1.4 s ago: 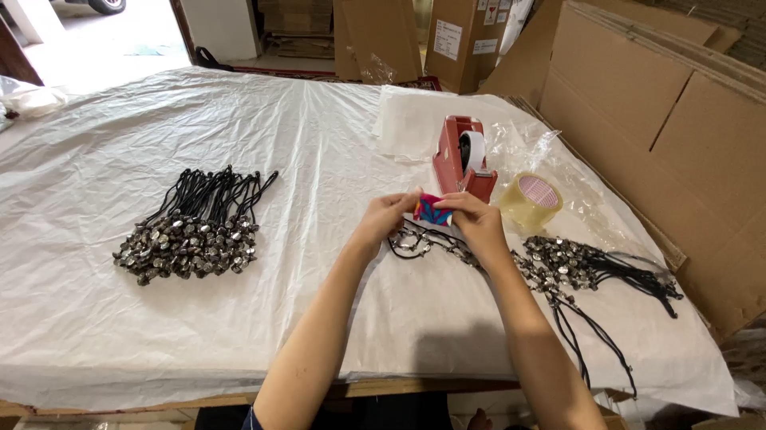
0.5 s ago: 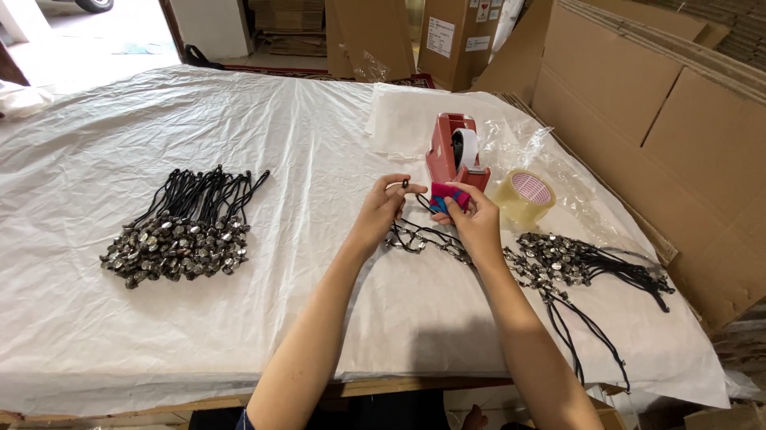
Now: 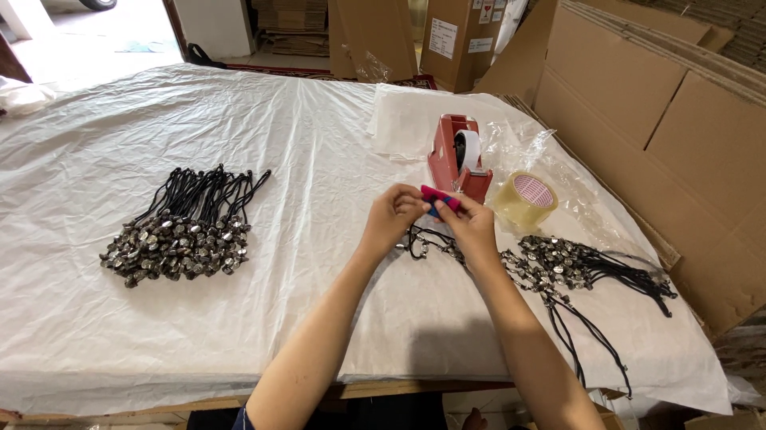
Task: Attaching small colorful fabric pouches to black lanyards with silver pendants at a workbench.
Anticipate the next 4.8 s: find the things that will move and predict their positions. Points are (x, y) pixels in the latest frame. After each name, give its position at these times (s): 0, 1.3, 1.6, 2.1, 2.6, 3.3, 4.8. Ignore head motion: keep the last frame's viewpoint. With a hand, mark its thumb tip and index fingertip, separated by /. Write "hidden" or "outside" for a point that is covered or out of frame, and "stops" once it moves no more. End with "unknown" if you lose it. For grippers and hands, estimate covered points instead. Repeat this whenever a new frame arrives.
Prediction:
small colorful fabric pouch: (438, 199) (447, 195) (438, 200) (428, 217) (429, 217) (421, 217) (421, 217)
left hand: (428, 209)/(422, 195) (430, 197)/(432, 197) (436, 216)/(434, 214) (425, 193)/(423, 186) (357, 161)/(352, 160) (418, 199)/(414, 189) (422, 196)/(420, 195)
right hand: (429, 201)/(432, 189) (464, 190)/(455, 189) (442, 196)/(438, 192) (413, 215)/(415, 211) (417, 206)/(417, 203) (412, 218)/(413, 210) (429, 193)/(417, 203)

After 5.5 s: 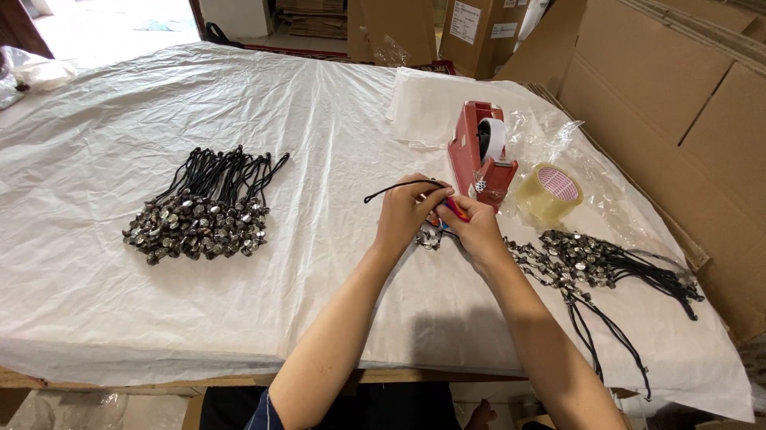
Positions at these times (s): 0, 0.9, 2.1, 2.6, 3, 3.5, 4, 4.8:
small colorful fabric pouch: (450, 209) (451, 190) (447, 203) (444, 204) (444, 202) (432, 209) (450, 206) (443, 206)
black lanyard with silver pendants: (429, 239) (432, 238) (428, 241) (428, 245) (430, 237) (430, 242) (456, 247) (444, 242)
left hand: (452, 190)/(449, 188) (426, 168)/(424, 171) (442, 185)/(430, 178) (445, 182)/(434, 180) (442, 172)/(428, 166) (437, 170)/(426, 172) (446, 180)/(439, 167) (444, 180)/(426, 177)
right hand: (431, 207)/(434, 200) (467, 185)/(449, 194) (440, 198)/(435, 194) (437, 198)/(430, 203) (462, 186)/(439, 189) (448, 196)/(428, 202) (456, 189)/(447, 204) (430, 203)/(432, 197)

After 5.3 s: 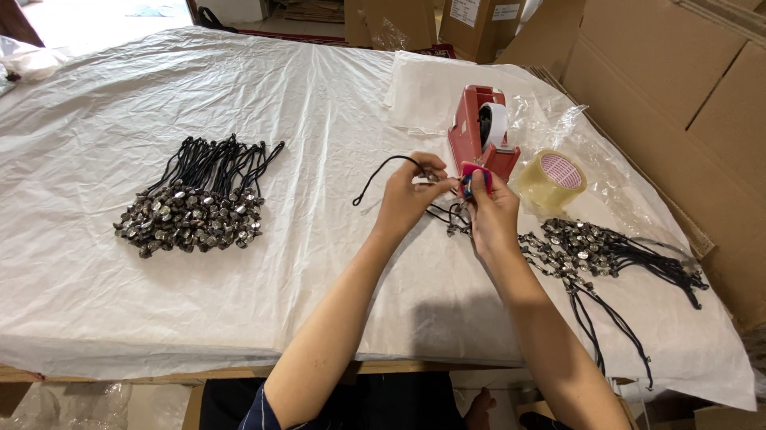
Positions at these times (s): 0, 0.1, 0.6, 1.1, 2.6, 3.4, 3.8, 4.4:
small colorful fabric pouch: (474, 180) (476, 181) (477, 180) (437, 196) (469, 183) (456, 185) (444, 192) (454, 175)
black lanyard with silver pendants: (455, 216) (453, 214) (442, 184) (431, 210) (433, 179) (447, 198) (436, 163) (429, 147)
left hand: (457, 184)/(442, 166) (460, 199)/(451, 173) (439, 166)/(435, 160) (443, 170)/(439, 162) (407, 156)/(377, 165) (444, 164)/(459, 189) (446, 169)/(439, 161) (445, 170)/(429, 143)
right hand: (477, 171)/(469, 169) (478, 170)/(471, 168) (489, 169)/(472, 166) (443, 184)/(428, 185) (485, 166)/(462, 180) (469, 169)/(452, 177) (436, 189)/(433, 190) (459, 172)/(443, 168)

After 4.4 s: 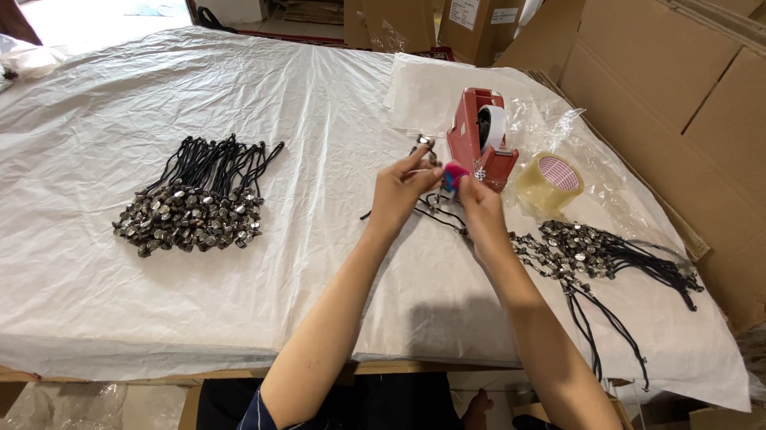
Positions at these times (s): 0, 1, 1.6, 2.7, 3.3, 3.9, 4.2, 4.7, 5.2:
small colorful fabric pouch: (454, 177) (442, 191) (442, 193) (459, 188) (465, 187) (449, 197) (447, 196) (449, 192) (459, 185)
black lanyard with silver pendants: (429, 148) (417, 143) (420, 140) (393, 139) (418, 138) (416, 138) (411, 137) (396, 133) (396, 137)
left hand: (445, 171)/(429, 143) (426, 162)/(413, 136) (431, 162)/(416, 135) (427, 171)/(377, 135) (444, 184)/(405, 132) (441, 180)/(403, 130) (440, 177)/(398, 129) (437, 169)/(382, 130) (440, 176)/(379, 132)
right hand: (458, 173)/(442, 169) (433, 187)/(431, 184) (432, 187)/(427, 189) (475, 172)/(455, 173) (480, 172)/(463, 174) (438, 186)/(435, 185) (430, 189)/(429, 188) (461, 171)/(443, 179) (464, 172)/(452, 163)

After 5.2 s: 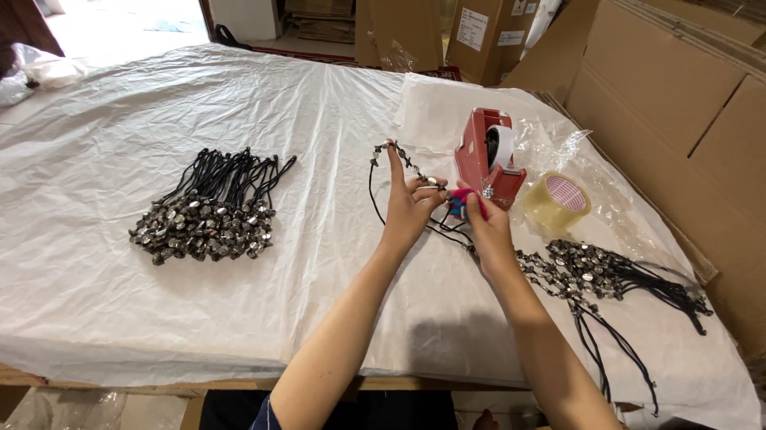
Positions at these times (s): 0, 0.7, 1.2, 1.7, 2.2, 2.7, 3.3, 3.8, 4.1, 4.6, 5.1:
small colorful fabric pouch: (463, 203) (464, 210) (458, 215) (486, 203) (497, 204) (474, 206) (471, 204) (465, 205) stops
black lanyard with silver pendants: (403, 155) (408, 157) (340, 168) (382, 187) (399, 205) (400, 194) (392, 191) (392, 200) stops
left hand: (445, 194)/(387, 150) (447, 200)/(393, 153) (381, 167)/(316, 164) (392, 181)/(363, 177) (460, 226)/(466, 220) (417, 179)/(423, 182) (403, 183)/(410, 180) (442, 214)/(447, 206) (443, 219)/(445, 206) (442, 206)/(447, 198) (443, 213)/(444, 209)
right hand: (468, 190)/(456, 182) (460, 195)/(451, 213) (440, 208)/(444, 210) (492, 184)/(476, 196) (497, 185)/(483, 188) (464, 193)/(458, 195) (473, 192)/(464, 193) (456, 200)/(459, 192) (458, 195)/(456, 192) (483, 189)/(468, 184) (455, 200)/(455, 190)

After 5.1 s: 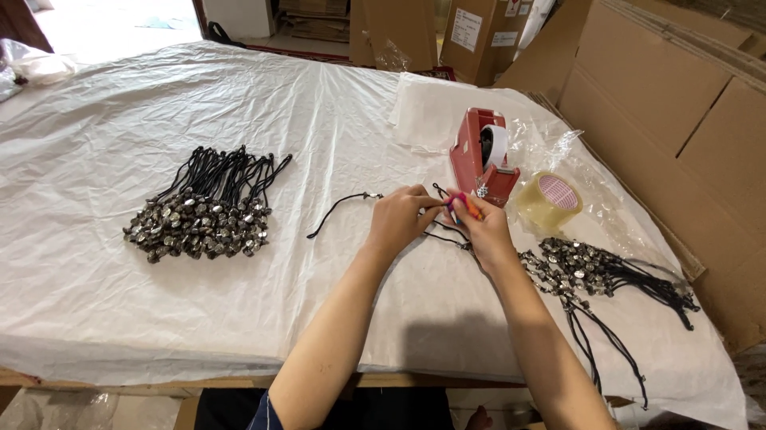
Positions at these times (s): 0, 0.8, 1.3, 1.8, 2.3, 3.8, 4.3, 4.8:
small colorful fabric pouch: (462, 205) (493, 205) (462, 224) stops
black lanyard with silver pendants: (383, 197) (387, 188) (395, 199) (414, 209) (417, 197) (421, 223) (433, 234) (446, 237)
left hand: (440, 210)/(440, 206) (411, 170)/(410, 168) (453, 204)/(453, 194) (427, 221)/(430, 208) (421, 197)/(421, 196) (375, 148)/(379, 130) (432, 180)/(429, 164) (445, 199)/(448, 191)
right hand: (451, 198)/(451, 187) (481, 191)/(469, 195) (454, 196)/(449, 190) (574, 190)/(569, 192) (597, 199)/(591, 193) (572, 188)/(573, 189) (464, 196)/(469, 188) (475, 189)/(478, 186)

